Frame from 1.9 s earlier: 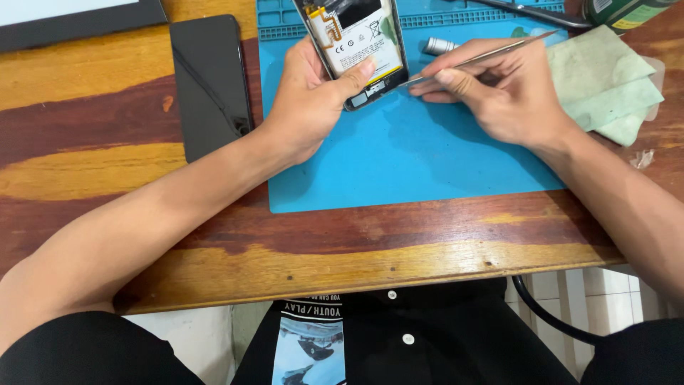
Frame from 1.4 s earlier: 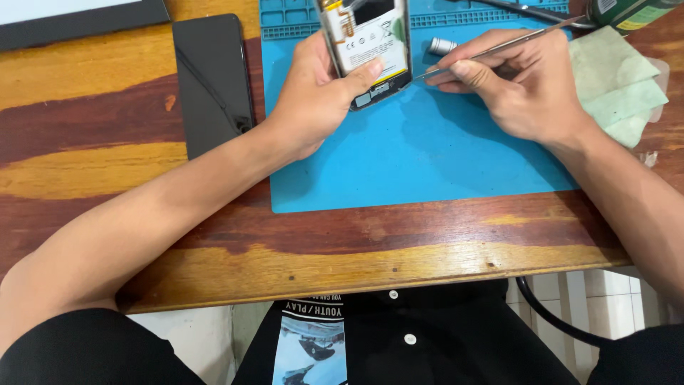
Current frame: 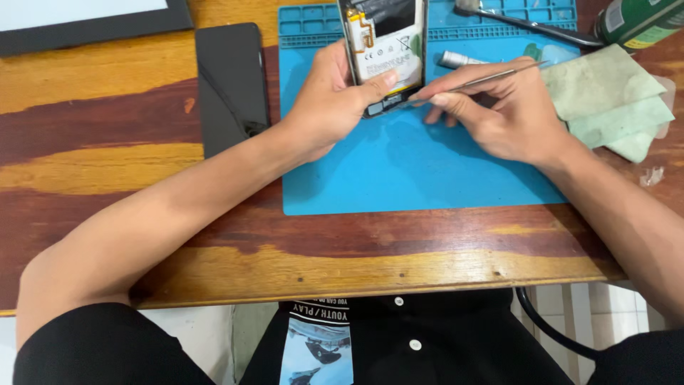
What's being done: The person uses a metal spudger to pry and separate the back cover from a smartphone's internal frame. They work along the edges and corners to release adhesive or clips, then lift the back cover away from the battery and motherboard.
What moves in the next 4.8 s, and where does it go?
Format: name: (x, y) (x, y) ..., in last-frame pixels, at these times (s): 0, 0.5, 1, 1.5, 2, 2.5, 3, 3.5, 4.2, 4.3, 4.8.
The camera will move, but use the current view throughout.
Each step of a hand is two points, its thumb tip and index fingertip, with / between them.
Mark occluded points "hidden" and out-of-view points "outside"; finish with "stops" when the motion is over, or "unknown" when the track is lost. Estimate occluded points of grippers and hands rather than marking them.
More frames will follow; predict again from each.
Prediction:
smartphone with exposed battery: (384, 33) (386, 37) (385, 38) (383, 38) (387, 42) (386, 41) (365, 32) (363, 31) (385, 44) (385, 47) (397, 54)
metal spudger: (476, 82) (468, 101) (466, 102) (465, 110) (459, 97) (458, 93) (458, 92) (436, 109) (505, 48) (501, 55) (503, 63)
left hand: (395, 76)/(397, 54) (394, 80)/(398, 54) (395, 80)/(398, 58) (395, 82)/(399, 58) (397, 77)/(401, 57) (395, 78)/(399, 58) (382, 64)/(387, 43) (382, 66)/(386, 45) (399, 89)/(396, 33) (399, 89)/(395, 30) (403, 95)/(400, 45)
right hand: (439, 96)/(426, 95) (431, 109)/(417, 104) (429, 111)/(416, 105) (427, 117)/(412, 109) (419, 108)/(406, 100) (416, 106)/(407, 105) (417, 100)/(406, 95) (405, 120)/(395, 118) (458, 75)/(462, 74) (457, 77)/(464, 76) (449, 84)/(464, 87)

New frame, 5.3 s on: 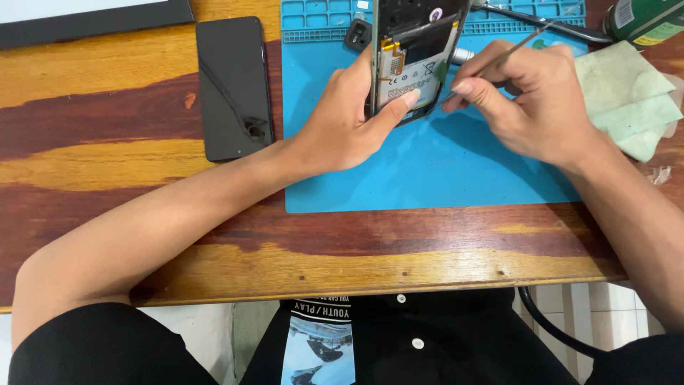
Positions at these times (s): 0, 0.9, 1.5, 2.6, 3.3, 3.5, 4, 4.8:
smartphone with exposed battery: (415, 58) (412, 50) (404, 32) stops
metal spudger: (497, 62) (462, 100) (516, 58) (510, 102) (484, 118) (510, 104) (530, 94) (514, 108)
right hand: (455, 81)/(470, 94) (429, 115)/(436, 109) (485, 76)/(472, 84) (476, 124)/(455, 106) (456, 135)/(433, 120) (474, 125)/(450, 110) (491, 118)/(467, 106) (486, 130)/(460, 116)

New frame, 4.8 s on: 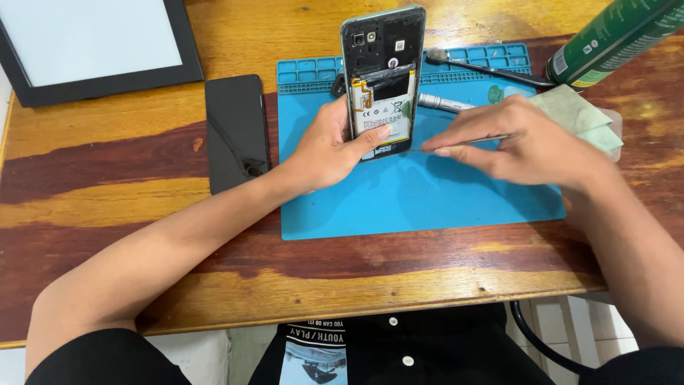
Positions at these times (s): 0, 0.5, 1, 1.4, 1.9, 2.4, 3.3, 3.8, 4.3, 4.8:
smartphone with exposed battery: (382, 90) (382, 89) (380, 87) (379, 87) (373, 88) (367, 88) (360, 95) (373, 107) (371, 106) (388, 128)
metal spudger: (466, 141) (474, 133) (480, 124) (475, 130) (465, 152) (467, 134) (442, 163) (441, 153) (435, 162) (447, 145)
left hand: (387, 132)/(389, 108) (387, 131)/(389, 106) (386, 131)/(388, 106) (388, 127)/(390, 102) (383, 128)/(386, 98) (383, 127)/(378, 75) (379, 128)/(379, 96) (388, 143)/(396, 112) (385, 137)/(395, 109) (391, 166)/(405, 130)
right hand: (447, 159)/(426, 149) (452, 151)/(434, 142) (449, 145)/(432, 136) (448, 147)/(429, 138) (439, 158)/(433, 151) (436, 126)/(420, 111) (422, 139)/(412, 105) (429, 128)/(417, 89) (430, 134)/(415, 98) (444, 121)/(433, 82)

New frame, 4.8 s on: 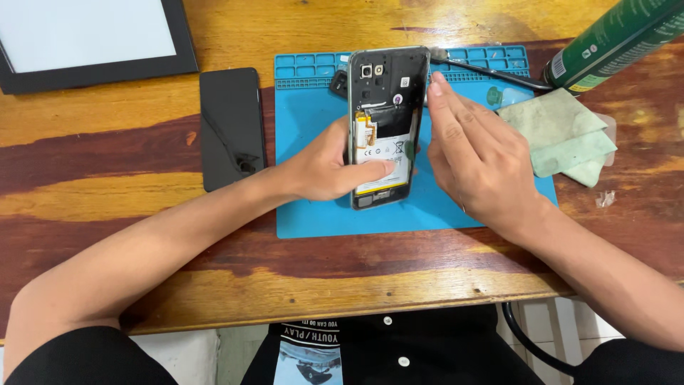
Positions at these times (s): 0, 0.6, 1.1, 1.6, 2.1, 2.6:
smartphone with exposed battery: (386, 130) (374, 132) (381, 142) (383, 155) stops
metal spudger: (446, 150) (468, 140) (488, 144) (476, 149) (452, 163) (448, 182)
left hand: (388, 169)/(403, 133) (358, 173)/(402, 149) (359, 182)/(402, 163) (366, 195)/(396, 187) stops
right hand: (443, 125)/(434, 86) (446, 127)/(433, 98) (463, 133)/(437, 101) (458, 137)/(435, 110) (429, 146)/(410, 121) (420, 173)/(396, 137)

